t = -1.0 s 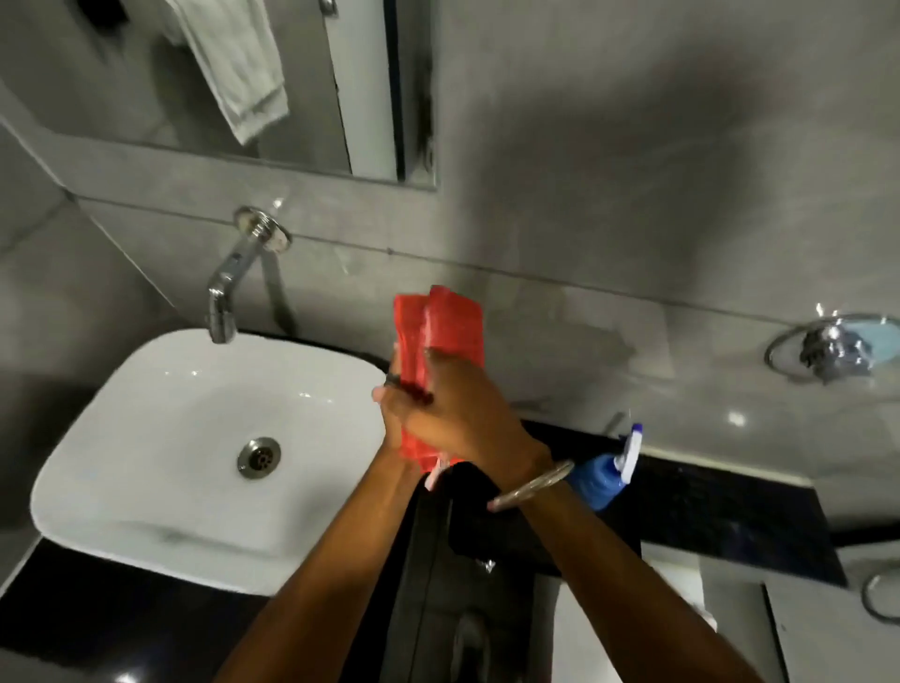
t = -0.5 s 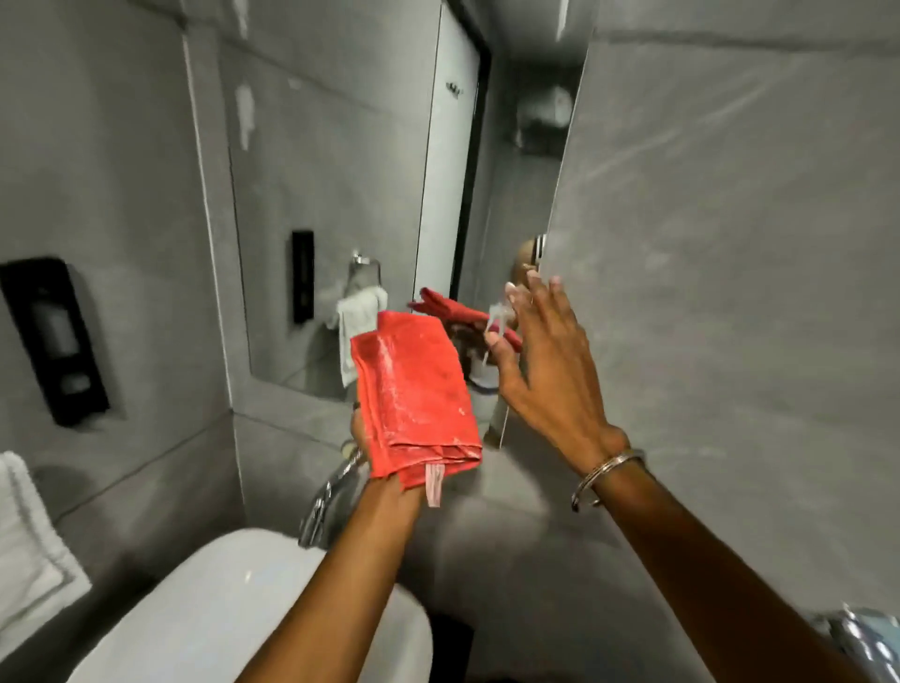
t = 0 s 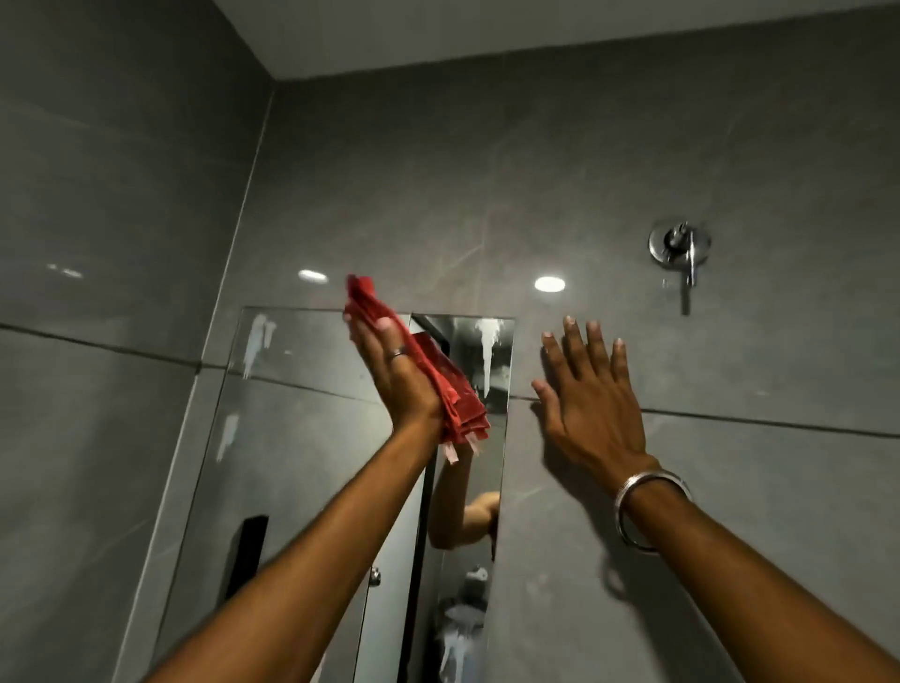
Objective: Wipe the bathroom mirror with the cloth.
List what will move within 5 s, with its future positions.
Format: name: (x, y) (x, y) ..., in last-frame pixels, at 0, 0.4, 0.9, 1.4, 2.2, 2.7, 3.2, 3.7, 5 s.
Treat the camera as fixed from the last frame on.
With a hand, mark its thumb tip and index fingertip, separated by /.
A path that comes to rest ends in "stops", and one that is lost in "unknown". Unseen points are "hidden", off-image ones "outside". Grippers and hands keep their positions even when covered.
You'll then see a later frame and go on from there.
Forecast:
red cloth: (429, 366) (471, 353) (483, 376) (479, 410) outside (466, 572) (462, 369) (346, 356) (204, 523)
left hand: (383, 322)/(346, 306) (507, 331)/(470, 292) (522, 360)/(488, 316) (518, 402)/(487, 360) outside (505, 555)/(470, 502) (506, 367)/(486, 319) (374, 345)/(356, 304) (234, 505)/(218, 469)
right hand: (539, 383)/(554, 329) (544, 382)/(557, 331) (541, 392)/(557, 340) (534, 449)/(558, 395) (521, 669)/(537, 606) (531, 537)/(551, 479) (507, 368)/(525, 317) (404, 356)/(416, 307) (252, 557)/(265, 495)

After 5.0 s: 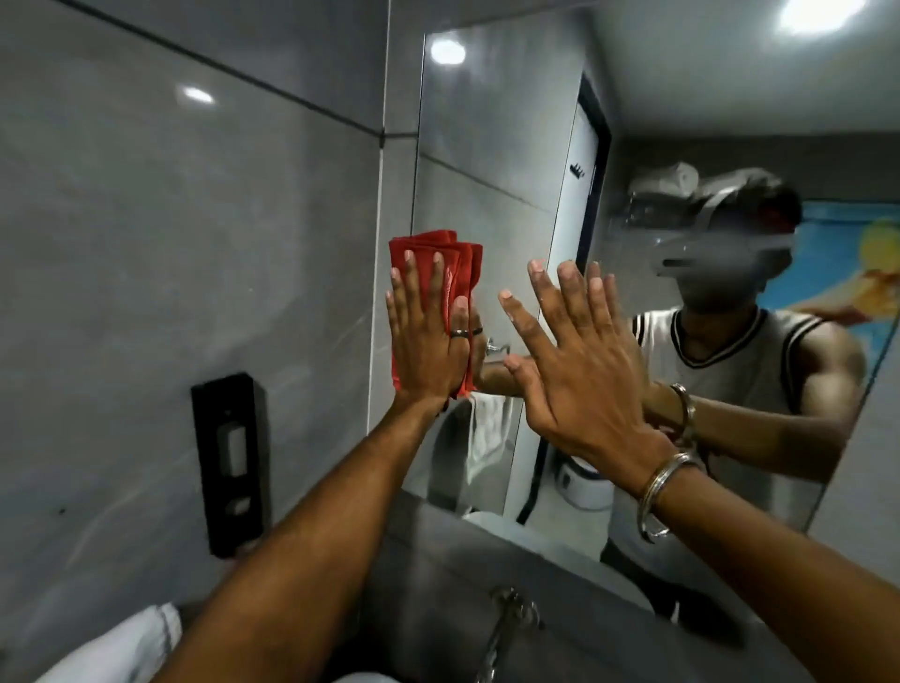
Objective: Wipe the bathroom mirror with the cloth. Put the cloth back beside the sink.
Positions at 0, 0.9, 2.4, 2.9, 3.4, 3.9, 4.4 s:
red cloth: (430, 315) (528, 515) (818, 131) (500, 87) (439, 292) (533, 621) outside
left hand: (461, 297)/(432, 258) (559, 503)/(519, 460) outside (533, 46)/outside (468, 274)/(429, 230) (515, 571)/(526, 570) outside
right hand: (512, 352)/(514, 283) (686, 556)/(676, 485) outside (696, 172)/(711, 75) (604, 340)/(611, 261) (713, 578)/(708, 496) outside

